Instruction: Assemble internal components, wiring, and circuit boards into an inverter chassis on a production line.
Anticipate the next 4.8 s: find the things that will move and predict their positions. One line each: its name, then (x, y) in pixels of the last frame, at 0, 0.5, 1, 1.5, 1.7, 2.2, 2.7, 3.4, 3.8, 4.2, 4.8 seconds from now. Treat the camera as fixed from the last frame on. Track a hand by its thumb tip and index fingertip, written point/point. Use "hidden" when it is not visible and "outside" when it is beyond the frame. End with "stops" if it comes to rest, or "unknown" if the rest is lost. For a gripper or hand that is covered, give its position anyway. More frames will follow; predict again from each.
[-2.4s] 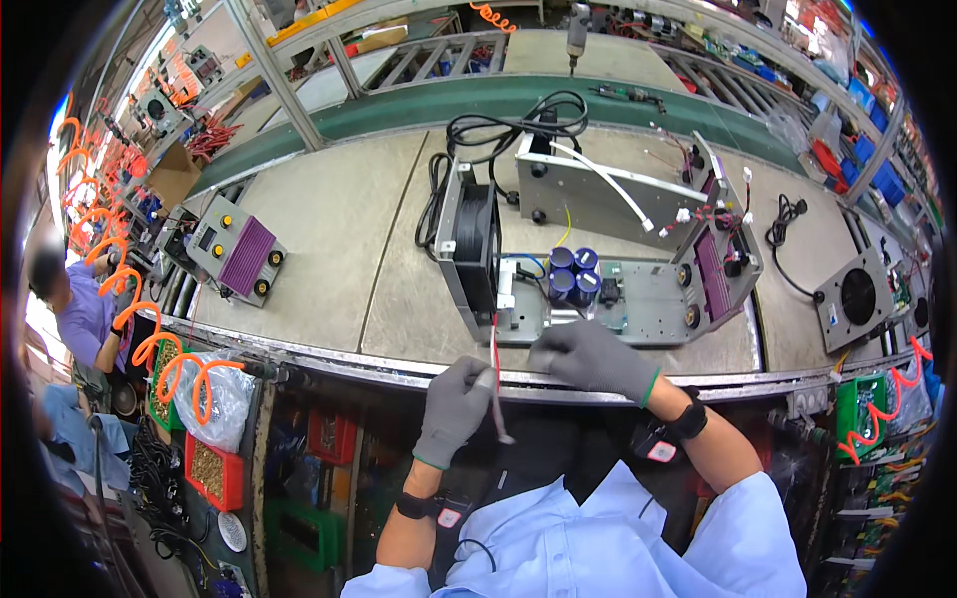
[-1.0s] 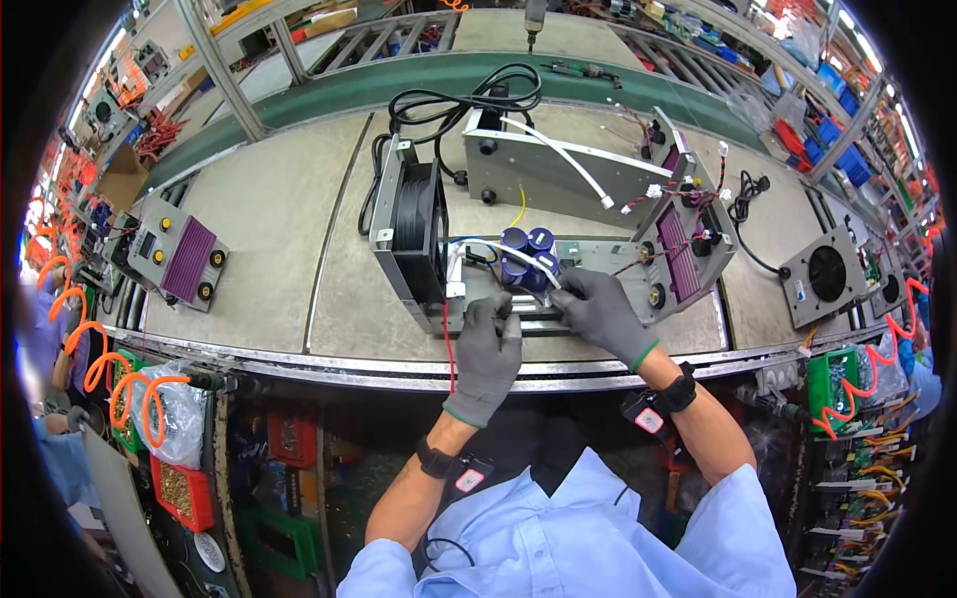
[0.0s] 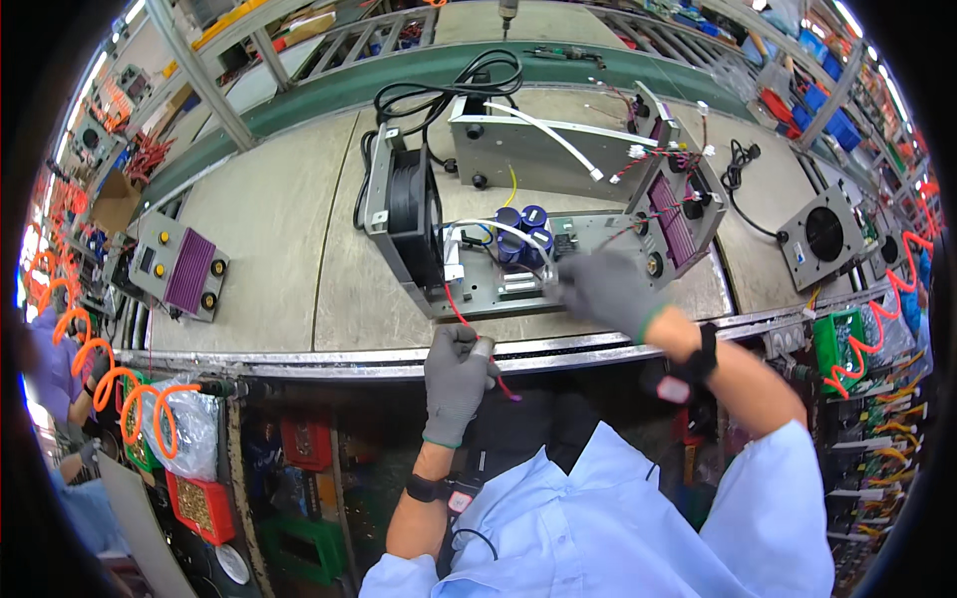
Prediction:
red wire: (476, 338) (519, 288) (518, 258) stops
black cable with white connectors: hidden hidden hidden hidden hidden hidden hidden hidden (766, 441) (799, 455) (657, 120)
left hand: (486, 338)/(476, 335) (512, 302)/(505, 298) (536, 308)/(533, 291) (536, 309)/(534, 293) (536, 310)/(534, 295) (534, 310)/(533, 295) (516, 310)/(517, 297) (477, 304)/(472, 291) (474, 304)/(467, 291) (488, 309)/(483, 294) (530, 317)/(527, 306)
right hand: (545, 299)/(565, 290) (579, 309)/(579, 303) (585, 244)/(584, 237) (587, 249)/(585, 242) (589, 250)/(586, 242) (588, 254)/(585, 245) (597, 330)/(601, 320) (750, 438)/(762, 439) (769, 436)/(771, 439) (797, 443)/(798, 451) (701, 141)/(689, 117)

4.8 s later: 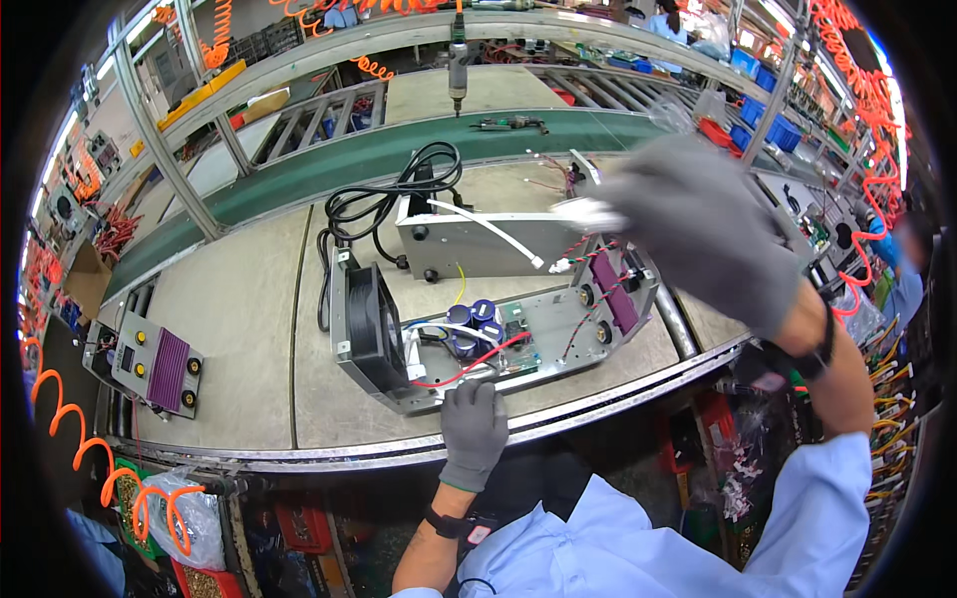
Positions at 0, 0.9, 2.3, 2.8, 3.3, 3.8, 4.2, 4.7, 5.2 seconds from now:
black cable with white connectors: (591, 214) (612, 251) (608, 250) (564, 261) stops
left hand: (497, 399)/(493, 389) (497, 409)/(494, 397) (500, 414)/(498, 396) (493, 408)/(492, 389) (501, 310)/(508, 274) (465, 301)/(464, 270) (568, 417)/(572, 397) (658, 447)/(661, 432) (762, 477)/(739, 462)
right hand: (632, 233)/(619, 214) (528, 321)/(519, 317) (507, 324)/(507, 317) (502, 444)/(499, 424) (673, 469)/(674, 466) (856, 503)/(855, 518) (863, 470)/(865, 480) (859, 473)/(849, 479) (854, 515)/(826, 535)

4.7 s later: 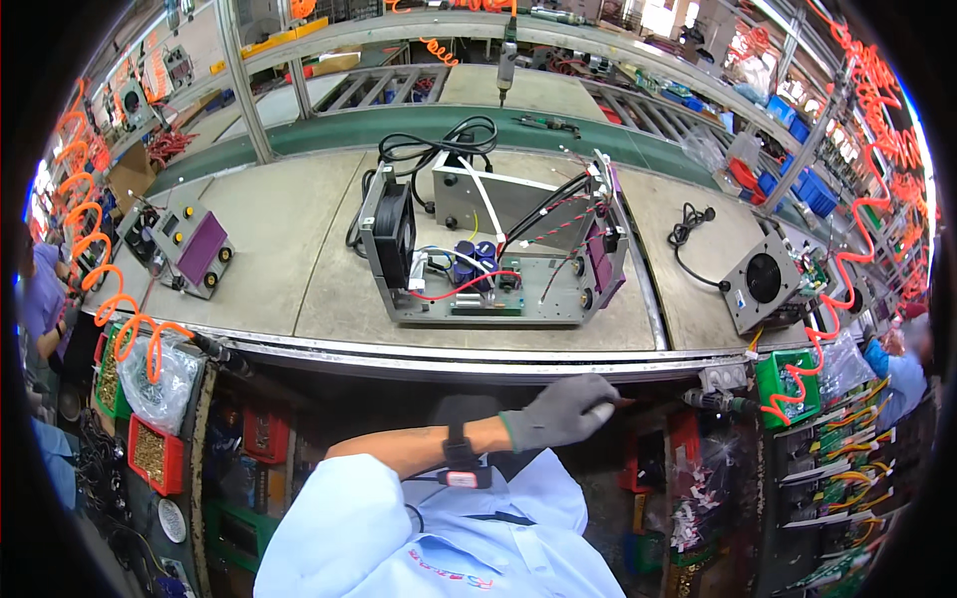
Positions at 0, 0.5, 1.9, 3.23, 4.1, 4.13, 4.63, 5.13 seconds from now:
black cable with white connectors: (543, 209) (543, 209) (543, 209) (543, 209) (610, 153) (622, 162) (626, 188) (628, 195)
green circuit board assembly with heatsink: hidden (723, 454) (605, 257) (481, 289) (474, 191) (483, 186) (504, 184) (512, 193)
left hand: (609, 409)/(615, 396) (708, 458)/(690, 450) (368, 349)/(495, 315) (355, 307)/(420, 290) (358, 237)/(419, 208) (369, 232)/(429, 205) (422, 211)/(460, 204) (421, 215)/(458, 196)
right hand: (820, 516)/(808, 521) (808, 536)/(772, 552) (664, 372)/(650, 328) (525, 403)/(531, 352) (591, 177)/(586, 186) (600, 175)/(592, 185) (644, 184)/(618, 181) (619, 186)/(611, 187)

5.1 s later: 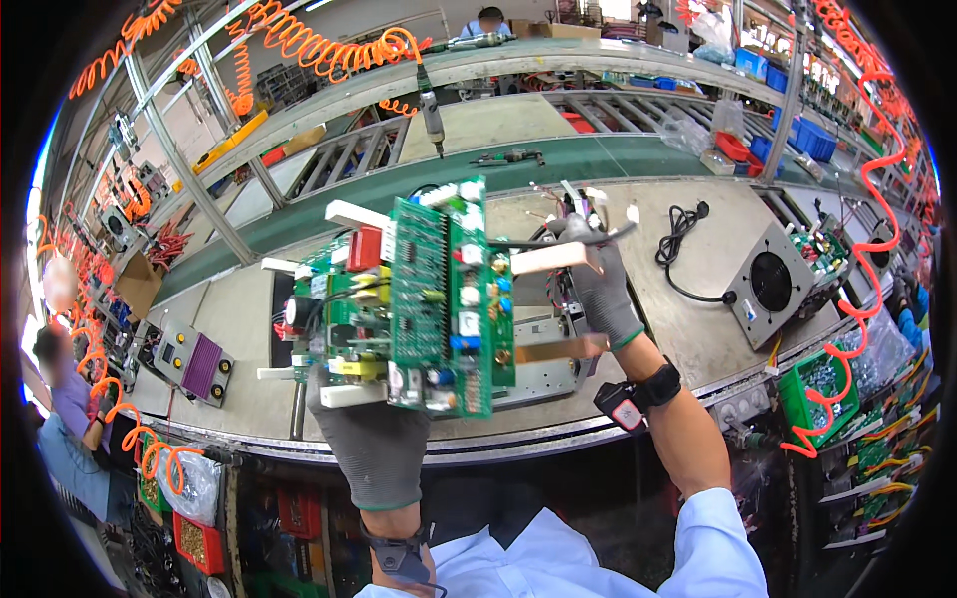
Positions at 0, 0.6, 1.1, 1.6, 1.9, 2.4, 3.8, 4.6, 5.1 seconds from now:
grey inverter chassis with fan and purple panel: (505, 381) (505, 381) (505, 381) (505, 381) (505, 381) (505, 381) (505, 381) (442, 376) (444, 377)
black cable with white connectors: (576, 241) (543, 214) (570, 224) (571, 231) (563, 218) (563, 218) hidden hidden hidden
green circuit board assembly with heatsink: (407, 306) (406, 281) (408, 273) (439, 294) (466, 303) (471, 304) (482, 301) (478, 306) (480, 317)
left hand: (311, 366)/(354, 325) (310, 354)/(360, 316) (317, 346)/(366, 315) (376, 347)/(402, 329) (419, 339)/(439, 345) (434, 340)/(433, 336) (478, 413)/(449, 397) (428, 418)/(417, 397) (432, 407)/(430, 403)
right hand: (559, 236)/(553, 238) (607, 212)/(584, 230) (611, 216)/(593, 231) (606, 217)/(589, 232) (615, 215)/(595, 233) (623, 212)/(602, 230) (447, 343)/(449, 265) (435, 338)/(416, 277) (438, 335)/(419, 278)

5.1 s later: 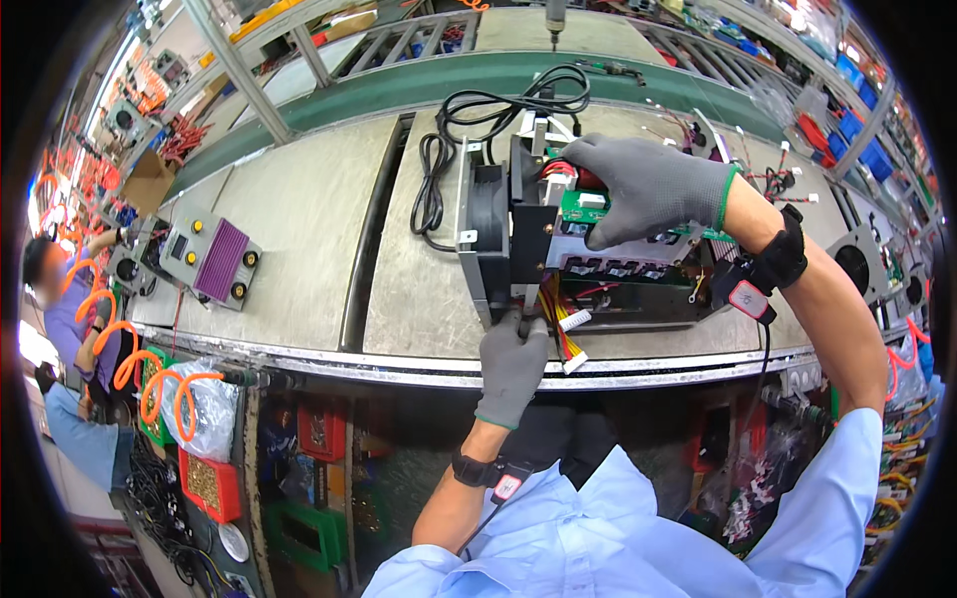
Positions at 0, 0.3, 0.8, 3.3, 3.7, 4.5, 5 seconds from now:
pneumatic angle wrench with orange hose: (262, 378) (262, 378) (262, 378) (288, 388) (276, 388) (646, 421) (650, 414)
left hand: (538, 320)/(529, 315) (540, 314)/(529, 313) (535, 323)/(528, 317) (298, 386)/(300, 382) (260, 372)/(264, 370) (570, 436)/(568, 408) (593, 441)/(587, 427)
right hand: (600, 235)/(574, 163) (607, 241)/(578, 164) (602, 270)/(568, 184) (862, 372)/(864, 362) (889, 361)/(896, 348) (693, 339)/(695, 327) (650, 357)/(642, 360)

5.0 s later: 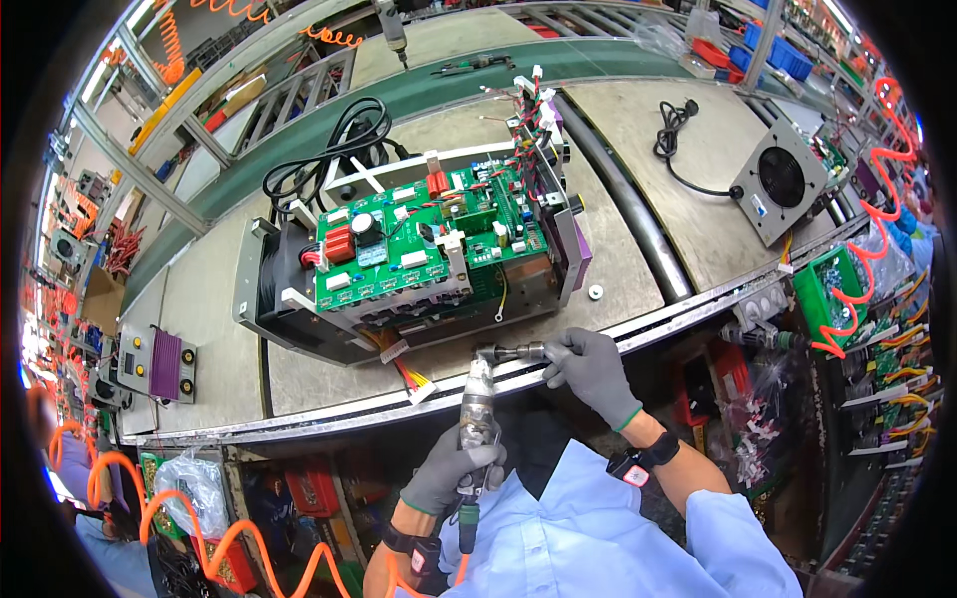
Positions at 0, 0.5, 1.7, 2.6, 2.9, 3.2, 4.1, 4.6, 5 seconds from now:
pneumatic angle wrench with orange hose: (476, 426) (480, 410) (530, 368) (524, 373) (528, 372) (537, 374) (517, 388) (498, 407) (495, 404)
silver bolt with washer: (595, 292) hidden hidden hidden hidden hidden hidden (561, 315) (567, 316)
left hand: (496, 450)/(497, 436) (507, 424)/(506, 417) (551, 362)/(542, 354) (554, 373)/(541, 362) (559, 374)/(546, 365) (568, 375)/(550, 365) (540, 376)/(531, 367) (521, 424)/(520, 416) (517, 422)/(515, 413)
right hand: (549, 347)/(545, 351) (554, 279)/(609, 225) (560, 251)/(598, 221) (563, 255)/(586, 225) (560, 258)/(586, 224) (562, 261)/(586, 224) (606, 292)/(609, 284) (572, 314)/(567, 319) (572, 313)/(566, 321)

